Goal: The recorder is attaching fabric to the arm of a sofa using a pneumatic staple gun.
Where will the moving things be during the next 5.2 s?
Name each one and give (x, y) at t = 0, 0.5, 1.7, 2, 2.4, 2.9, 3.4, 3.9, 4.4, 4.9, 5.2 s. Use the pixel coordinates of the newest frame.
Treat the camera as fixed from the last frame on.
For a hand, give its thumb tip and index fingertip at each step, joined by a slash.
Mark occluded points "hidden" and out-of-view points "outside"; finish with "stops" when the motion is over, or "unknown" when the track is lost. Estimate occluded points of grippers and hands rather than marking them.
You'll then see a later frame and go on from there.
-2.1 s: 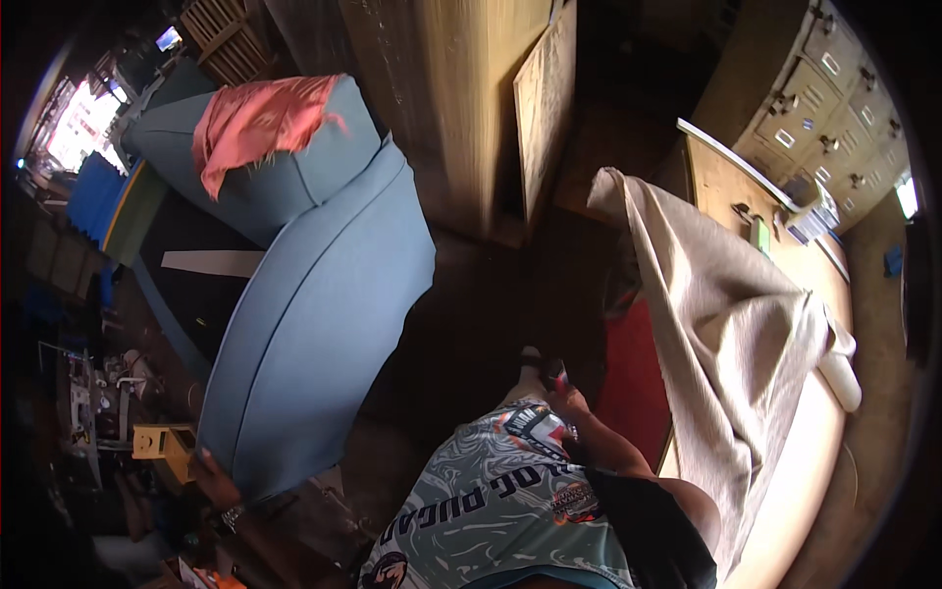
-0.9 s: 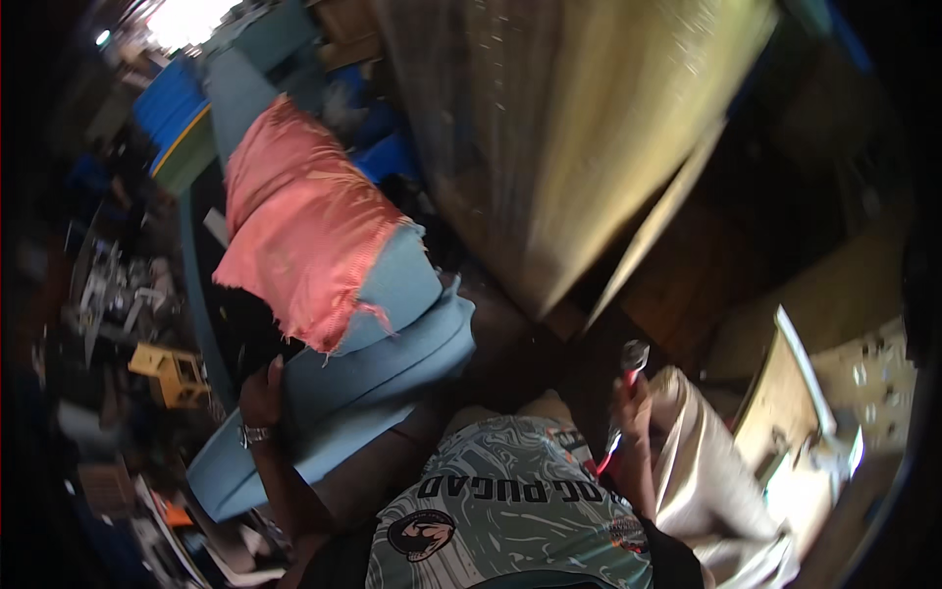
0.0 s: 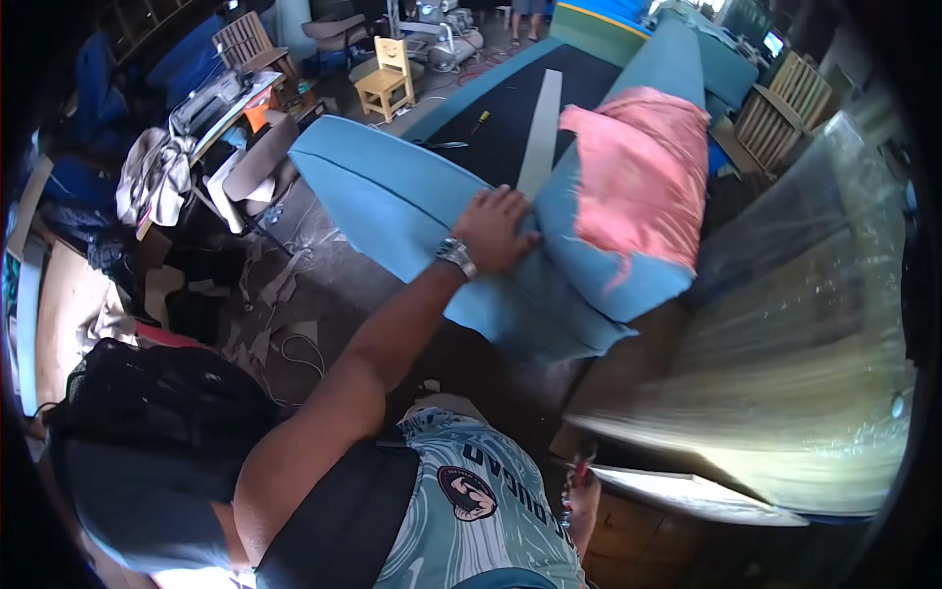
red pneumatic staple gun with hose: (583, 468) (695, 435) (660, 103) (679, 117) (692, 129) (689, 130) (697, 127) (677, 123) (700, 135) (678, 119) (645, 104)
blue fabric sofa arm cover: (449, 228) (449, 228) (449, 228) (449, 228) (416, 198) (431, 203) (419, 198) (429, 203) (419, 196) (422, 189) (411, 182)
left hand: (532, 238)/(523, 200) (517, 309)/(540, 250) (445, 242)/(458, 219) (366, 207)/(382, 184) (362, 191)/(372, 176) (370, 195)/(379, 179) (374, 188)/(380, 179) (372, 186)/(379, 177) (312, 174)/(321, 154) (307, 170)/(315, 156) (308, 165)/(313, 153)
right hand: (573, 474)/(574, 469) (672, 439)/(690, 432) (668, 122)/(671, 93) (684, 133)/(693, 113) (701, 145)/(698, 123) (696, 144)/(704, 134) (700, 141)/(712, 134) (676, 123)/(694, 128) (706, 136)/(725, 149) (696, 100)/(717, 103) (437, 124)/(442, 114)

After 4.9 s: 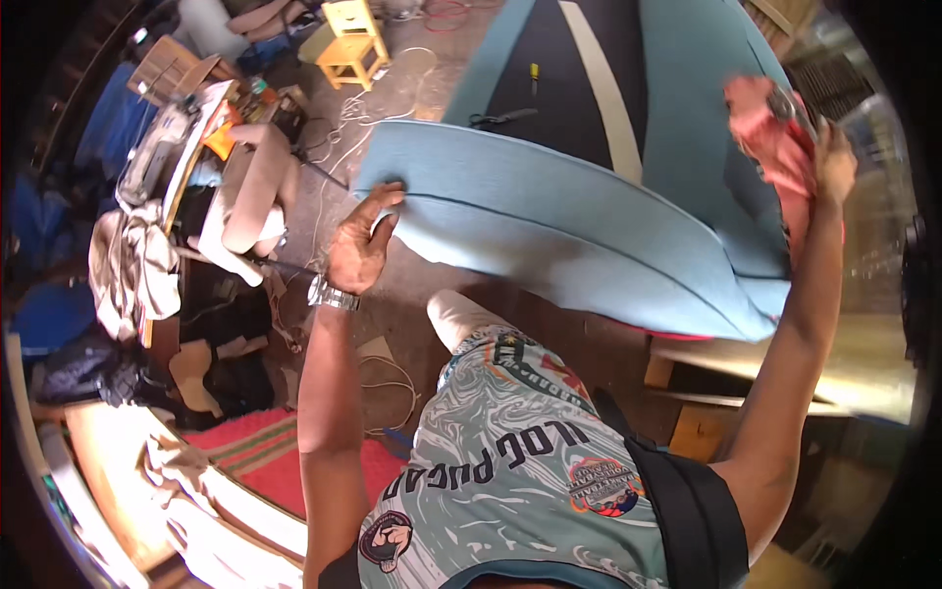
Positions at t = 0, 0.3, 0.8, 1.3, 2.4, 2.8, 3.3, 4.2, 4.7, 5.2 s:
blue fabric sofa arm cover: (559, 206) (552, 204) (555, 210) (532, 200) (565, 213) (584, 218) (602, 225) (642, 251) (559, 234) (555, 224)
left hand: (393, 220)/(400, 197) (401, 218)/(405, 198) (429, 212)/(435, 198) (435, 215)/(437, 203) (500, 246)/(498, 227) (547, 257)/(537, 227) (576, 273)/(568, 243) (642, 295)/(635, 285) (548, 247)/(533, 230) (375, 146)/(384, 118)
right hand: (821, 117)/(829, 114) (671, 175)/(670, 157) (468, 239)/(469, 208) (462, 222)/(461, 208) (543, 214)/(554, 239) (604, 232)/(613, 252) (647, 254)/(651, 268) (687, 283)/(691, 305) (715, 267)/(705, 291) (395, 176)/(430, 142)

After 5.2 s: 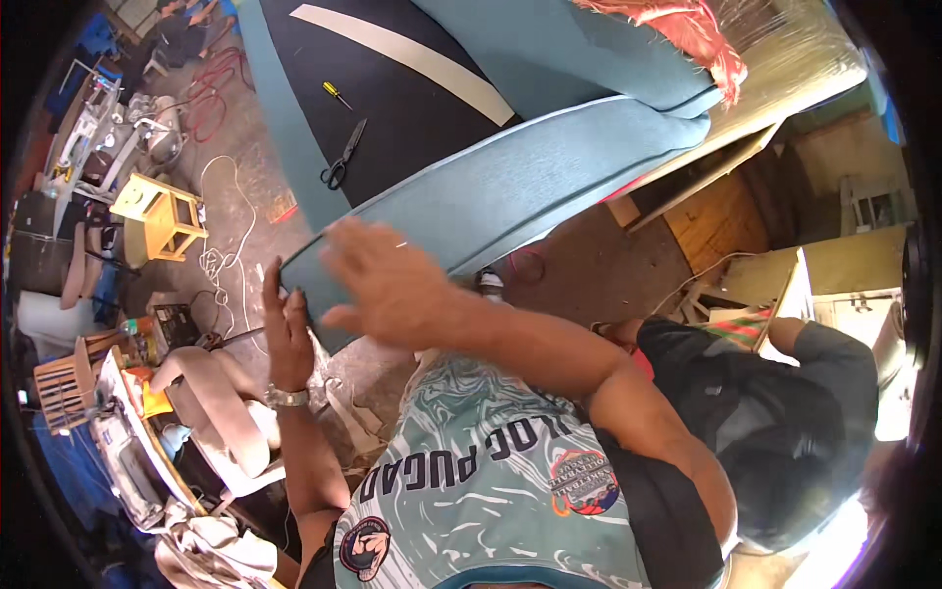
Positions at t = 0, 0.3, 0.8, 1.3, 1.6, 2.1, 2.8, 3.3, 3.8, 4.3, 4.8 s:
blue fabric sofa arm cover: (493, 199) (468, 211) (448, 216) (454, 218) (460, 217) (503, 197) (484, 224) (500, 214) (483, 207) (491, 207) (443, 225)
left hand: (296, 295)/(274, 261) (282, 287)/(281, 269) (299, 258)/(287, 267) (364, 217)/(371, 203) (390, 196)/(432, 168) (501, 137)/(537, 133) (465, 148)/(499, 163) (350, 202)/(397, 203) (409, 256)/(456, 199) (379, 302)/(428, 261) (550, 198)/(587, 176)
right hand: (351, 305)/(345, 245) (640, 194)/(646, 187) (533, 283)/(511, 308) (402, 305)/(410, 338) (418, 292)/(414, 316) (528, 221)/(524, 259) (545, 152)/(585, 135) (655, 128)/(670, 129) (524, 158)/(561, 141) (639, 112)/(657, 119) (399, 329)/(387, 345)

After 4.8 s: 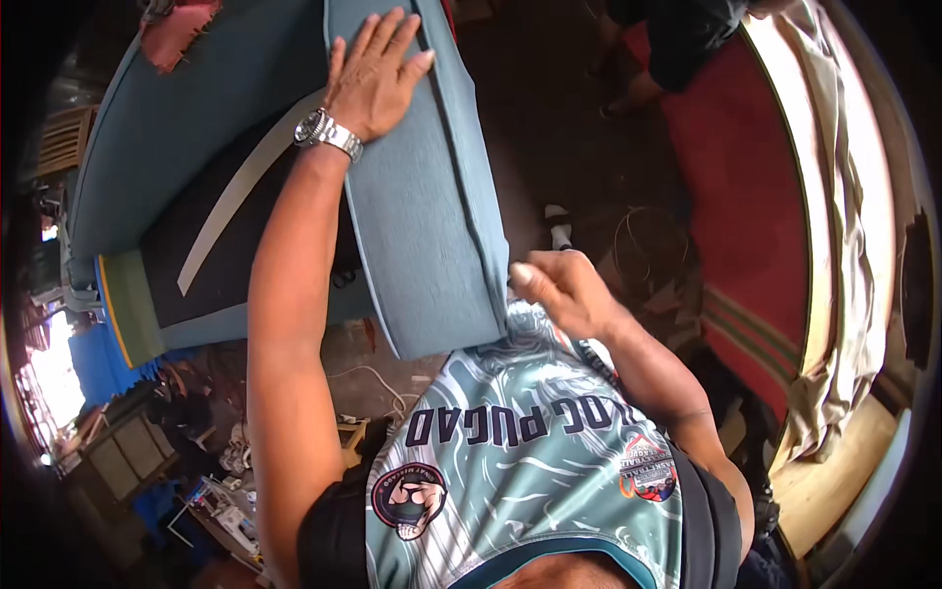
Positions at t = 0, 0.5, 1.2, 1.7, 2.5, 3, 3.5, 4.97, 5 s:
blue fabric sofa arm cover: (417, 177) (417, 188) (420, 194) (428, 203) (399, 145) (417, 122) (415, 115) (394, 134) (395, 135)
left hand: (424, 59)/(412, 18) (422, 55)/(410, 15) (421, 48)/(408, 12) (450, 124)/(422, 73) (433, 177)/(411, 126) (396, 82)/(362, 54) (371, 58)/(345, 48) (397, 1)/outside (395, 3)/outside
right hand: (514, 264)/(527, 284) (504, 290)/(528, 305) (488, 317)/(507, 321) (519, 324)/(527, 313) (463, 299)/(487, 198) (456, 106)/(480, 94) (442, 22)/(462, 32) (483, 134)/(489, 140) (487, 131)/(492, 141)

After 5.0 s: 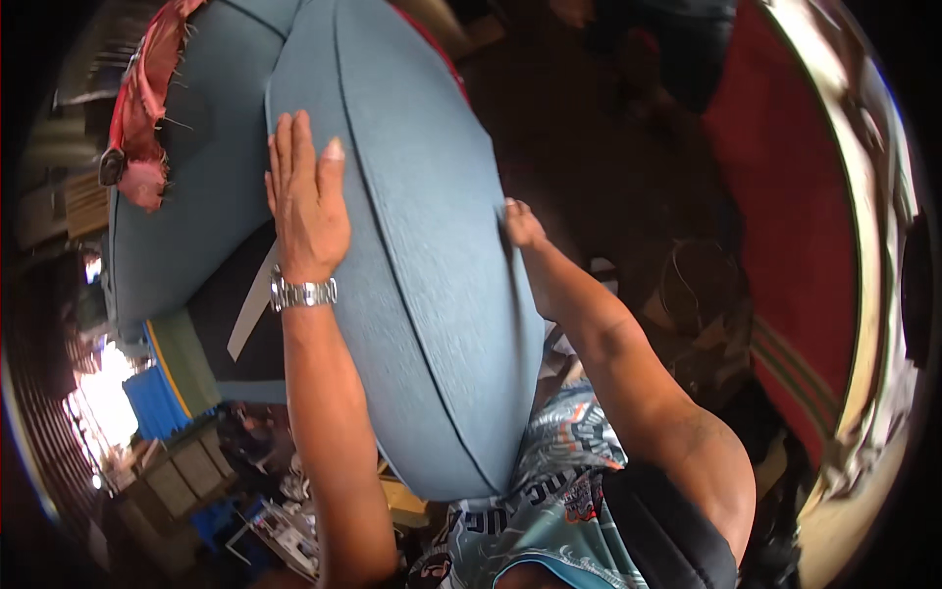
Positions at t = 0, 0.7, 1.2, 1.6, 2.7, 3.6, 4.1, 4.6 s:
blue fabric sofa arm cover: (397, 250) (391, 256) (411, 275) (425, 290) (431, 230) (371, 220) (380, 191) (378, 183)
left hand: (335, 145)/(300, 114) (323, 169)/(295, 130) (370, 166)/(347, 114) (435, 200)/(407, 133) (500, 491)/(459, 442) (232, 143)/(253, 127) (280, 117)/(287, 137) (336, 97)/(311, 64)
right hand: (507, 203)/(515, 206) (504, 174)/(509, 187) (506, 170)/(510, 182) (513, 188)/(515, 204) (532, 207)/(540, 217) (501, 141)/(505, 154) (490, 147)/(500, 159) (489, 149)/(499, 162)

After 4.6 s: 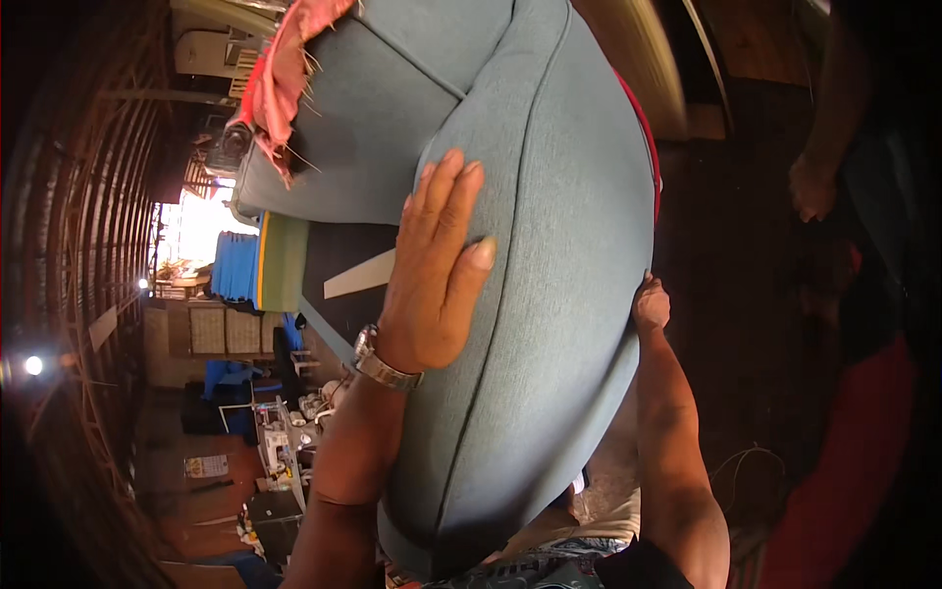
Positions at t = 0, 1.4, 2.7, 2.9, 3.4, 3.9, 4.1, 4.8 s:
blue fabric sofa arm cover: (515, 280) (481, 168) (436, 195) (448, 231) (366, 312) (467, 118) (486, 83) (369, 193)
left hand: (479, 249)/(470, 174) (498, 210)/(477, 151) (566, 72)/(526, 62) (596, 50)/(562, 35) outside outside/(275, 3) outside outside
right hand: (647, 275)/(649, 289) (552, 67)/(521, 59) (523, 8)/(543, 32) (531, 23)/(540, 54) (520, 48)/(533, 54) (503, 49)/(501, 41) (489, 29)/(498, 27) (528, 10)/(523, 5)

